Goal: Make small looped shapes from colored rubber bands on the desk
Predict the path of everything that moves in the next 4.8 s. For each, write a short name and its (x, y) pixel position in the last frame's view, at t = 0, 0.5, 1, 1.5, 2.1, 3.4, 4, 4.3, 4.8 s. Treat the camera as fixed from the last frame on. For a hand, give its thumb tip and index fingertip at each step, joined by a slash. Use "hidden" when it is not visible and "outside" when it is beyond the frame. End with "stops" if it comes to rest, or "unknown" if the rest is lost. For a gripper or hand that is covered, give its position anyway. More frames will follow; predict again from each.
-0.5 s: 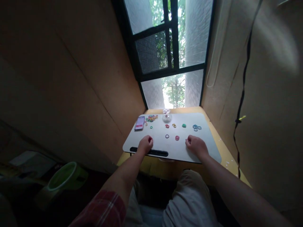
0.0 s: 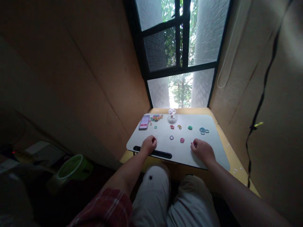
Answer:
left hand: (155, 140)/(155, 141) (156, 141)/(156, 142) (156, 139)/(156, 137) (156, 128)/(159, 128) (155, 128)/(157, 128) (170, 130)/(168, 129) (171, 133)/(170, 131) stops
right hand: (193, 143)/(194, 147) (194, 144)/(195, 147) (193, 144)/(195, 148) (192, 143)/(195, 147) (192, 140)/(193, 144) (177, 137)/(177, 138) (180, 135)/(179, 137) (178, 134)/(178, 133) (173, 134)/(173, 135)

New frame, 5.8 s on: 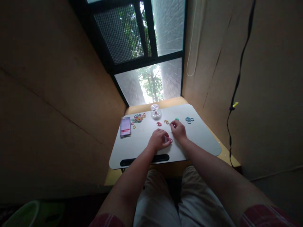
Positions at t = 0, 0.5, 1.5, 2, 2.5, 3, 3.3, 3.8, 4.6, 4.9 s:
green rubber band: (170, 124) (173, 122) (170, 145) stops
left hand: (170, 141)/(168, 138) (173, 134)/(170, 133) (168, 144)/(168, 146) (170, 146)/(171, 144) (171, 147)/(171, 145) (169, 145)/(169, 146) stops
right hand: (171, 124)/(170, 125) (174, 123)/(174, 124) (171, 145)/(172, 145) (170, 145)/(173, 144) (169, 145)/(173, 145) (170, 145)/(170, 146) (171, 145)/(171, 147) (171, 145)/(173, 147) stops

